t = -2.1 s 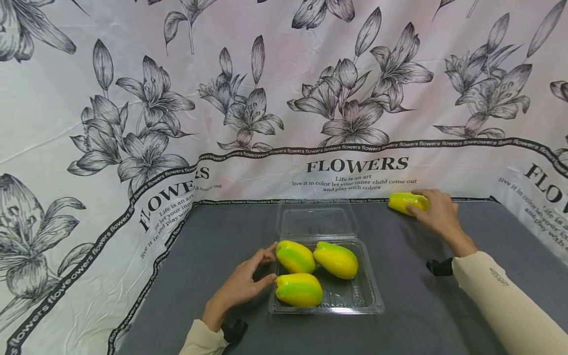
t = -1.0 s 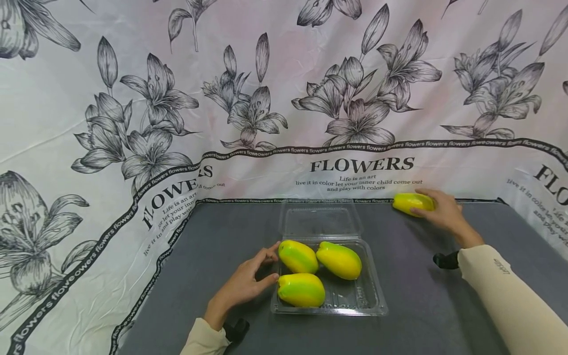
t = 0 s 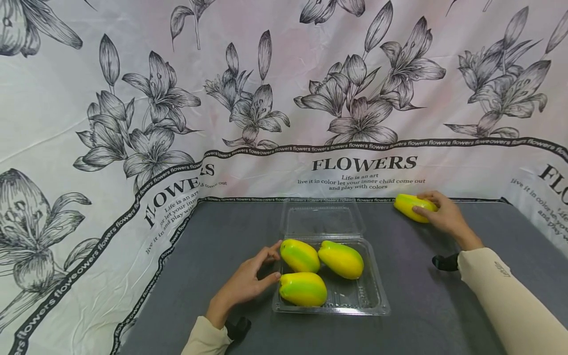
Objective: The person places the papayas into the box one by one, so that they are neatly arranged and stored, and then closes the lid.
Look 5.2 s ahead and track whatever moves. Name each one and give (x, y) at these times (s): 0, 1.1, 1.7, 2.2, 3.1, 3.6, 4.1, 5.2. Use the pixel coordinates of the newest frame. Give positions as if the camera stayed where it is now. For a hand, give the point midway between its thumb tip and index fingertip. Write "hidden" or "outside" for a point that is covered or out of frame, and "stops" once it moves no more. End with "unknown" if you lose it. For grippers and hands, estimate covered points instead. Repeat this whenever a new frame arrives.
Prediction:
yellow-green papaya: (414, 208) (413, 210) (409, 219) (404, 228) (393, 229) (387, 232) (383, 235) (372, 241)
right hand: (418, 200) (417, 203) (417, 215) (414, 224) (401, 226) (394, 226) (389, 229) (378, 236)

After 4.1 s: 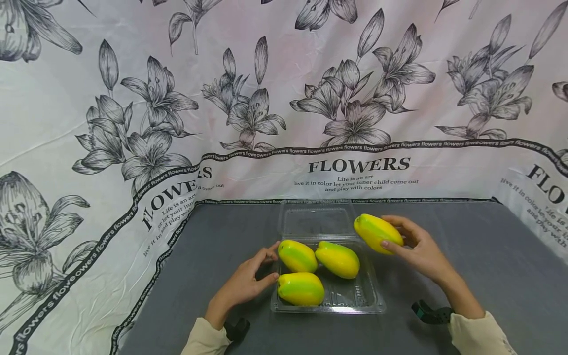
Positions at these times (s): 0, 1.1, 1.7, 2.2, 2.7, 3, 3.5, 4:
yellow-green papaya: (378, 234) (367, 240) (364, 243) (360, 250) (354, 260) (350, 268) (349, 277) (345, 283)
right hand: (384, 228) (373, 235) (370, 238) (365, 245) (358, 256) (355, 265) (352, 272) (348, 279)

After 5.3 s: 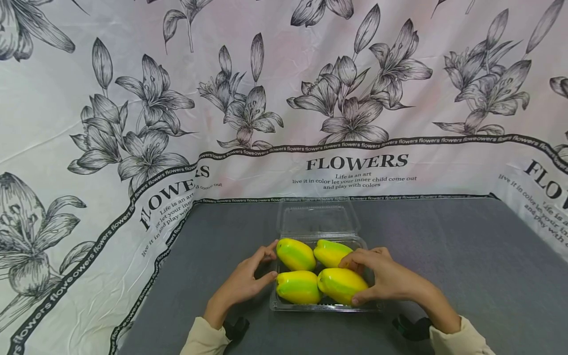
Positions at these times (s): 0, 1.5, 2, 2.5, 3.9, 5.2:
right hand: (349, 283) (357, 250) (362, 237) (362, 224) (356, 213) (358, 208)

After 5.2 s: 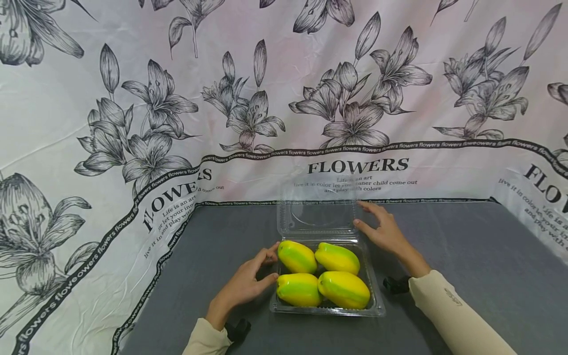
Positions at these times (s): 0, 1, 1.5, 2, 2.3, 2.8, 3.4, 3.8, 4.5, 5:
left hand: (282, 267) (283, 267) (283, 267) (283, 267) (283, 267) (283, 267) (284, 267) (283, 267) (282, 265) (275, 253)
right hand: (359, 211) (363, 214) (363, 215) (365, 219) (366, 221) (367, 226) (370, 235) (374, 246) (374, 257) (376, 259)

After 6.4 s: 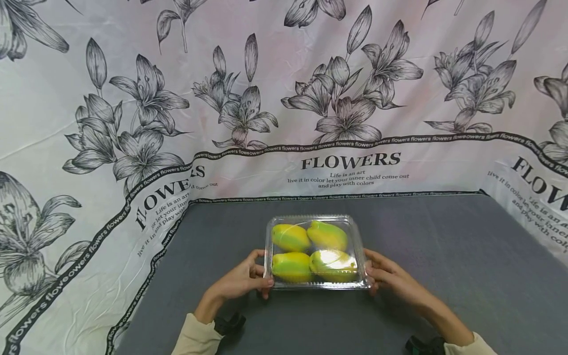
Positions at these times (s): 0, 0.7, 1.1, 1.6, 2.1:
yellow-green papaya: (334, 265) (336, 251) stops
clear plastic clamshell box: (316, 252) (318, 239) stops
left hand: (278, 265) (282, 253) (281, 255) stops

